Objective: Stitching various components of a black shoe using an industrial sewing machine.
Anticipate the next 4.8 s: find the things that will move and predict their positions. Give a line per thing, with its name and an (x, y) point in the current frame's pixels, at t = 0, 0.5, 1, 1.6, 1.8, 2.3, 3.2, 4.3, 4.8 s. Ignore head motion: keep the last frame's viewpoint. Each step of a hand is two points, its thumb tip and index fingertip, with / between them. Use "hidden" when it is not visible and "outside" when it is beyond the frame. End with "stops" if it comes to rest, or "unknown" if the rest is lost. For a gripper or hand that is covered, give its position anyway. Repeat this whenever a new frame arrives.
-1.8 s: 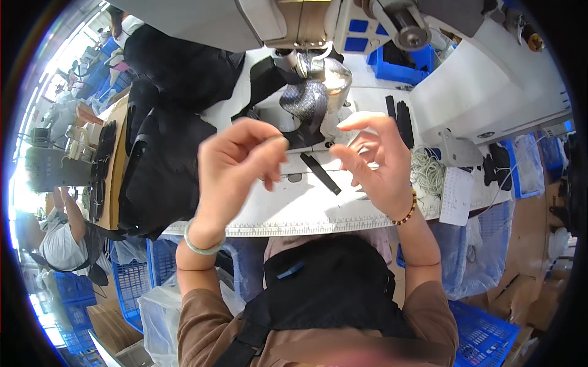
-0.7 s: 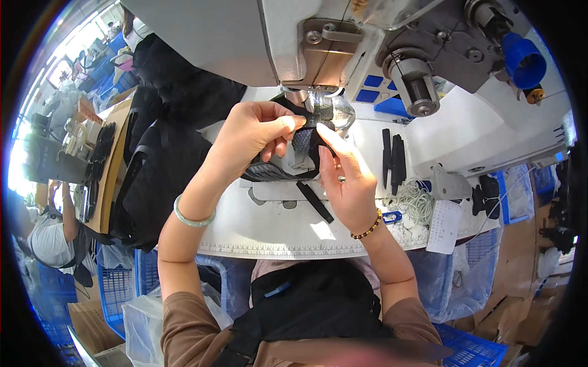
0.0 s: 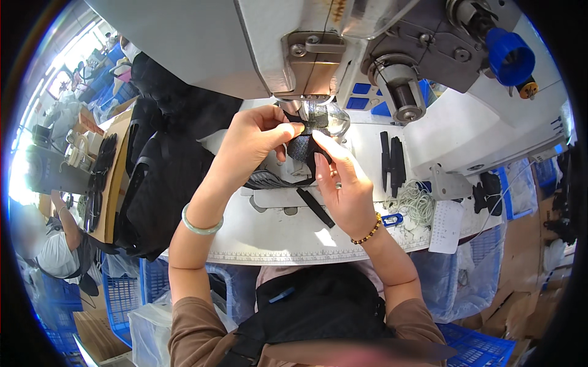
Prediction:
black shoe upper: (294, 161) (292, 165) (290, 165) (293, 169) (294, 172) (283, 180) (214, 201) (68, 220) (120, 169)
short black webbing strip: (309, 129) (305, 126) (302, 125) (302, 123) (303, 124) (299, 135) (247, 207) hidden hidden
left hand: (297, 125)/(293, 132) (294, 120)/(299, 124) (288, 116)/(296, 119) (290, 115)/(294, 121) (290, 115)/(296, 122) (284, 129)/(278, 138) (240, 209)/(246, 200) (66, 213)/(66, 197) (115, 172)/(120, 170)
right hand: (318, 162)/(319, 135) (312, 161)/(317, 132) (314, 159)/(326, 134) (321, 159)/(336, 148) (325, 157)/(341, 147) (336, 152)/(329, 135) (240, 197)/(230, 183) (235, 251)/(213, 238) (261, 195)/(246, 191)

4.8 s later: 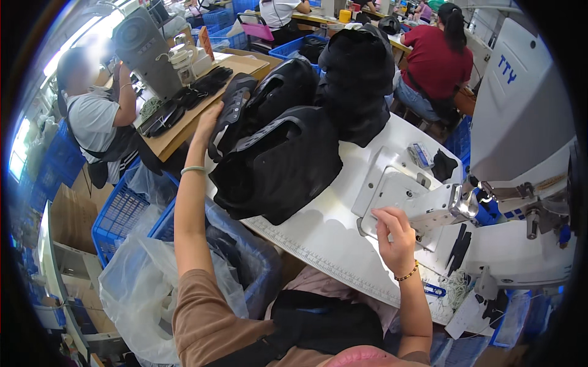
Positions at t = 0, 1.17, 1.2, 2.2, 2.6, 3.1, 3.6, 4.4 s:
black shoe upper: (234, 103) (279, 95) (279, 95) hidden hidden hidden hidden hidden
black shoe upper: (280, 165) (280, 165) (280, 165) (406, 217) (425, 199) (436, 204) (435, 211) (424, 206)
left hand: (223, 102)/(224, 103) (241, 78)/(234, 84) (244, 76)/(240, 83) (396, 188)/(409, 200) (436, 188)/(418, 197) (449, 172)/(441, 181) (457, 177)/(452, 184) (391, 255)/(406, 249)
right hand: (382, 222)/(377, 213) (381, 228)/(376, 219) (383, 228)/(378, 220) (408, 253)/(405, 262) (427, 230)/(420, 234) (447, 217)/(443, 215) (442, 222)/(461, 203) (397, 262)/(403, 258)

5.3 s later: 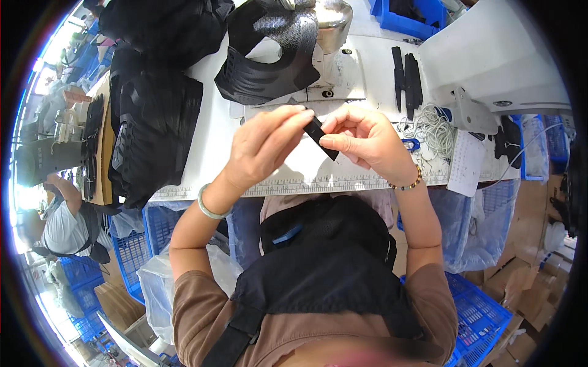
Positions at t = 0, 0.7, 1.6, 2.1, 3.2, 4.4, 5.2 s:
short black webbing strip: (318, 135) (329, 119) (329, 111) (322, 104) (291, 37) (296, 30) (292, 23)
left hand: (298, 126)/(307, 112) (322, 118)/(326, 105) (308, 112)/(310, 115) (306, 106)/(305, 105) (275, 32)/(272, 41) (282, 29)/(277, 40) (276, 21)/(286, 24)
right hand: (326, 141)/(324, 134) (335, 118)/(339, 109) (326, 130)/(322, 90) (323, 123)/(322, 91) (313, 71)/(307, 41) (313, 71)/(305, 41) (310, 61)/(306, 27)

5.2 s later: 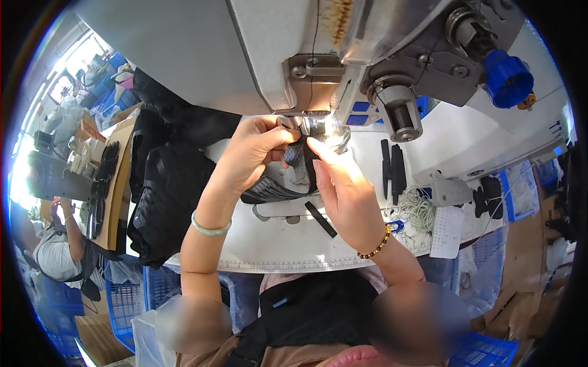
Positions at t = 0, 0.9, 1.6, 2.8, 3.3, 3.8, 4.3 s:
black shoe upper: (287, 174) (292, 181) (293, 180) (215, 223) (221, 220) (214, 242) (109, 161)
short black webbing strip: (304, 136) (302, 132) (302, 130) (251, 225) (250, 225) (272, 253) (114, 218)
left hand: (291, 131)/(299, 133) (289, 122)/(285, 132) (289, 117)/(294, 126) (238, 227)/(245, 220) (245, 224)/(252, 216) (225, 240)/(237, 224) (93, 191)/(97, 182)
right hand: (317, 170)/(315, 143) (324, 165)/(343, 159) (323, 166)/(341, 161) (248, 213)/(239, 196) (275, 244)/(246, 244) (271, 256)/(258, 250) (259, 229)/(240, 218)

